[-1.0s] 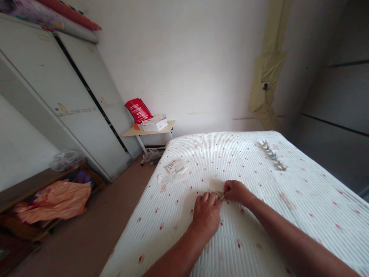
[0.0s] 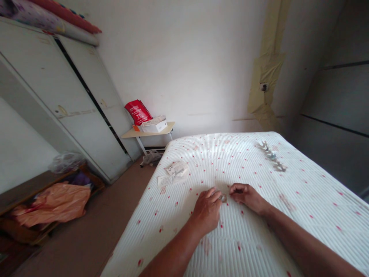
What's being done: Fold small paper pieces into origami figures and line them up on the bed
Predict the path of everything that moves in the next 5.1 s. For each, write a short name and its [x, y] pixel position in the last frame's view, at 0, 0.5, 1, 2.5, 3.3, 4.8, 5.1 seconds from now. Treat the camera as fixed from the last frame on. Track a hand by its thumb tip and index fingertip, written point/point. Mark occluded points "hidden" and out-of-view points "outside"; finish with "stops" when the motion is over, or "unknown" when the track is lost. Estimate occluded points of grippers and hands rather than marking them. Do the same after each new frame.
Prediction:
left hand: [218, 208]/[224, 206] [218, 208]/[224, 204] [212, 202]/[224, 195] [218, 202]/[220, 200] [216, 199]/[220, 201] [215, 208]/[223, 203] [216, 207]/[222, 206]
right hand: [232, 196]/[230, 198] [230, 203]/[228, 207] [230, 201]/[226, 201] [225, 200]/[222, 203] [224, 199]/[221, 202] [223, 197]/[225, 199] [223, 197]/[225, 199]

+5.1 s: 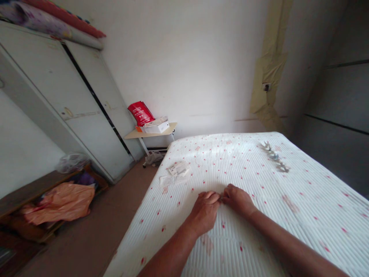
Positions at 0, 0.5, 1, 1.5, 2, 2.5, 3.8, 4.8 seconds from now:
left hand: [218, 208]/[224, 206] [219, 209]/[227, 203] [219, 209]/[225, 204] [219, 209]/[227, 203] stops
right hand: [225, 197]/[227, 199] [225, 198]/[227, 197] [230, 196]/[228, 197] [234, 195]/[230, 196] [233, 195]/[228, 198] [230, 197]/[228, 198] [227, 194]/[228, 195] [236, 198]/[224, 194]

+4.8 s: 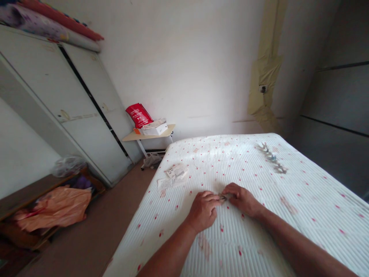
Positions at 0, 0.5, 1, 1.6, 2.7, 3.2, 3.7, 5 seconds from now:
small folded paper piece: [223, 199] [221, 199] [223, 195] [219, 193] [218, 195] [218, 195] [214, 196] [213, 195]
left hand: [215, 209]/[225, 204] [216, 204]/[223, 199] [219, 199]/[225, 198] [218, 196]/[219, 189] [213, 194]/[213, 184] [211, 195]/[215, 186] [211, 200]/[214, 198] [209, 200]/[211, 205]
right hand: [234, 200]/[223, 196] [229, 200]/[221, 198] [228, 198]/[224, 196] [223, 194]/[224, 198] [222, 195]/[224, 203] [229, 199]/[222, 198] [222, 198]/[216, 198] [219, 193]/[218, 196]

